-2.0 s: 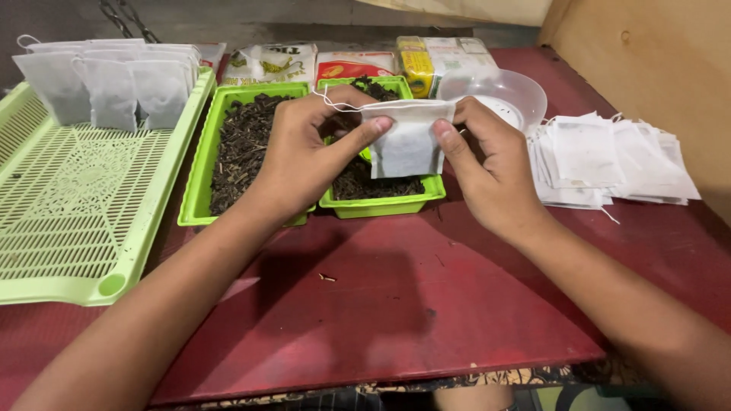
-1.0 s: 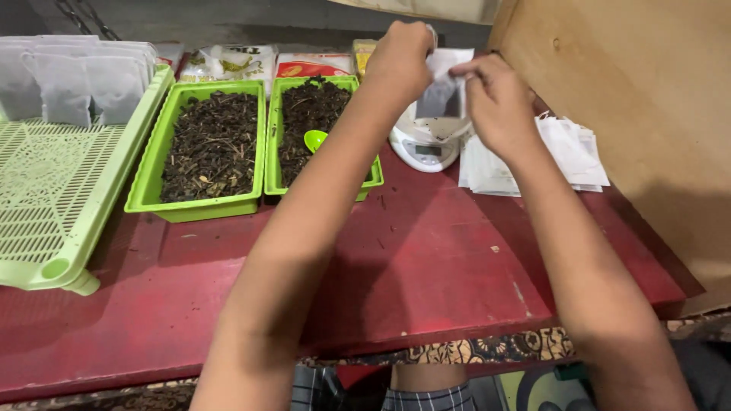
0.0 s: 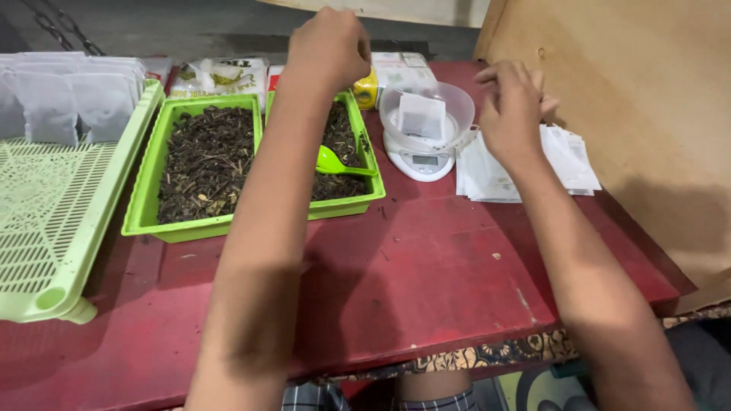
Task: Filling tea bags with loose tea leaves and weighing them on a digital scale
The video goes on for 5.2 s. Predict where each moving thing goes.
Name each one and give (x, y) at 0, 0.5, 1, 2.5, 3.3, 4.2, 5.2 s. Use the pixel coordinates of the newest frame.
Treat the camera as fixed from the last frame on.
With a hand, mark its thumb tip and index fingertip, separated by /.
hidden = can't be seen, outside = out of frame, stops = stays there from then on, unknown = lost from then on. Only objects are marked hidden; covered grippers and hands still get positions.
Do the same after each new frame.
left hand: (353, 63)/(365, 66) (373, 101)/(365, 98) (352, 109)/(352, 111) (351, 141)/(354, 110) (352, 137)/(354, 104) (350, 132)/(358, 105) (351, 130)/(360, 109)
right hand: (501, 101)/(477, 90) (506, 112)/(485, 99) (500, 117)/(477, 105) (498, 117)/(473, 102) (494, 113)/(471, 103) (490, 114)/(471, 105) (491, 118)/(468, 107)

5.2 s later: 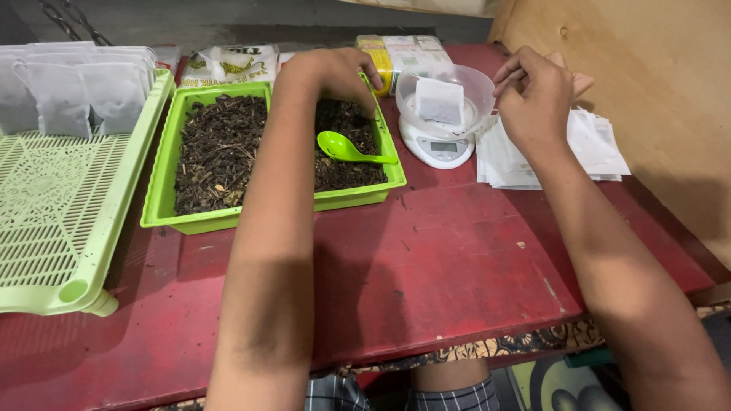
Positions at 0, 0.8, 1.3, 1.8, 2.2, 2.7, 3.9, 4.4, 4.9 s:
left hand: (373, 115)/(380, 92) (374, 119)/(386, 95) (371, 123)/(384, 88) (373, 125)/(387, 86) (373, 118)/(381, 92) (349, 68)/(364, 71) (357, 73)/(362, 77) (355, 80)/(354, 67) (356, 80)/(357, 69)
right hand: (521, 99)/(496, 87) (518, 98)/(496, 88) (520, 99)/(496, 87) (519, 100)/(496, 86) (520, 100)/(497, 88) (521, 100)/(497, 89) (515, 80)/(490, 82) stops

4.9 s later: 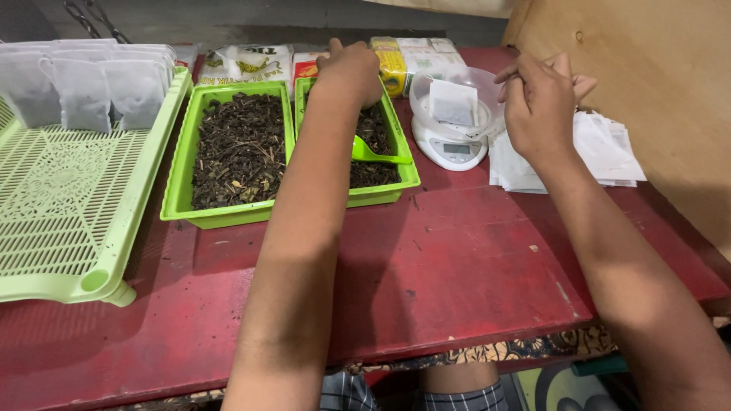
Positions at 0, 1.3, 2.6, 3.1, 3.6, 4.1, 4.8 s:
filled white tea bag: (452, 104) (452, 104) (465, 79) (479, 54) (472, 61) (371, 78) (11, 70)
left hand: (366, 80)/(368, 69) (418, 59)/(417, 51) (465, 53)/(464, 72) (469, 42)/(457, 39) (472, 58)/(461, 53) (363, 71)/(364, 52) outside
right hand: (521, 84)/(496, 88) (500, 73)/(471, 82) (500, 69)/(494, 82) (499, 61)/(503, 53) (484, 60)/(516, 37) (383, 72)/(401, 63) (7, 53)/outside

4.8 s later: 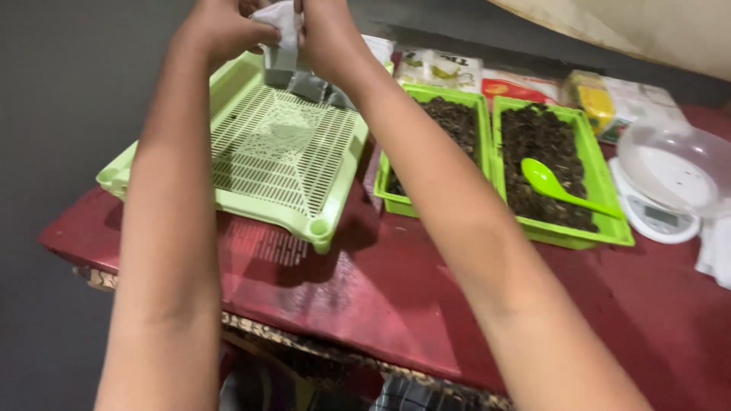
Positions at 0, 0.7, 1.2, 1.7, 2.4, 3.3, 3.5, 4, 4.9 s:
filled white tea bag: (280, 40) (277, 63) stops
empty white tea bag: hidden hidden hidden hidden hidden hidden outside outside (726, 184)
left hand: (273, 39)/(278, 20) (274, 64)/(256, 33) (260, 94)/(265, 97) (256, 99)/(266, 103) (297, 63)/(305, 69) outside outside outside outside/(722, 144)
right hand: (302, 29)/(297, 22) (276, 56)/(278, 48) (317, 67)/(316, 55) (317, 50)/(313, 52) unknown

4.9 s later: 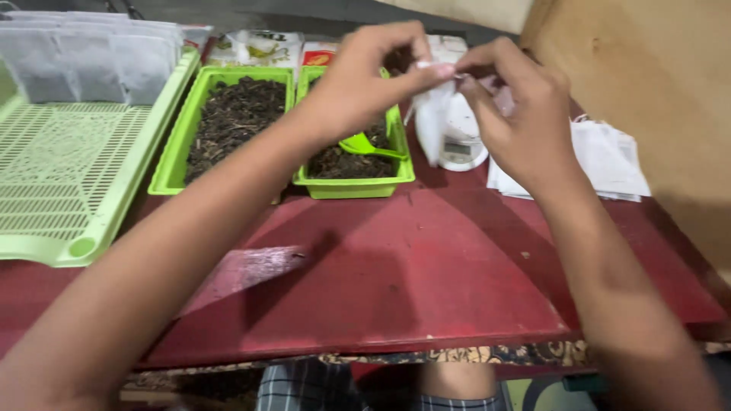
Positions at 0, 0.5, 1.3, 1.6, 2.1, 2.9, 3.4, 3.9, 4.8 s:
empty white tea bag: (434, 112) (324, 83) (336, 117) (334, 120) (337, 126) (334, 123) (335, 122) (336, 125) (290, 70)
green plastic spoon: (369, 147) (369, 147) (369, 147) (369, 147) (369, 147) (369, 147) (369, 147) (369, 147) (368, 132)
left hand: (453, 70)/(419, 76) (364, 103)/(337, 52) (359, 158)/(349, 71) (359, 154)/(345, 91) (357, 149)/(364, 91) (357, 156)/(352, 82) (358, 153)/(348, 80) (352, 147)/(345, 102) (307, 67)/(293, 48)
right hand: (463, 79)/(459, 70) (362, 70)/(359, 84) (356, 127)/(353, 98) (356, 126)/(353, 117) (360, 126)/(359, 117) (350, 123)/(347, 111) (353, 123)/(346, 107) (358, 127)/(352, 114) (382, 138)/(391, 127)

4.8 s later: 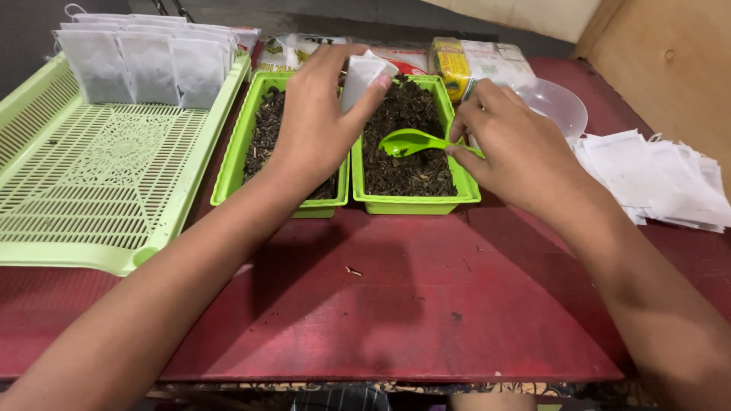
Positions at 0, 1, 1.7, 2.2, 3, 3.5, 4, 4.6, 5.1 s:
empty white tea bag: (365, 80) (362, 81) (375, 91) (372, 88) (371, 98) (375, 106) (378, 114) (382, 120) (384, 124)
green plastic spoon: (425, 143) (415, 66) (413, 91) (412, 108) (436, 102) (440, 108) (435, 105) (451, 92) (437, 95)
left hand: (386, 77)/(369, 57) (382, 76)/(371, 57) (396, 92)/(389, 70) (393, 87)/(381, 72) (397, 100)/(385, 63) (399, 117)/(385, 70) (401, 133)/(384, 78) (402, 144)/(388, 78) (407, 142)/(397, 80)
right hand: (449, 152)/(459, 140) (442, 67)/(442, 63) (445, 91)/(444, 88) (445, 101)/(425, 98) (442, 95)/(436, 94) (460, 86)/(454, 87) (455, 86)/(450, 91) (474, 71)/(472, 78) (451, 82)/(448, 86)

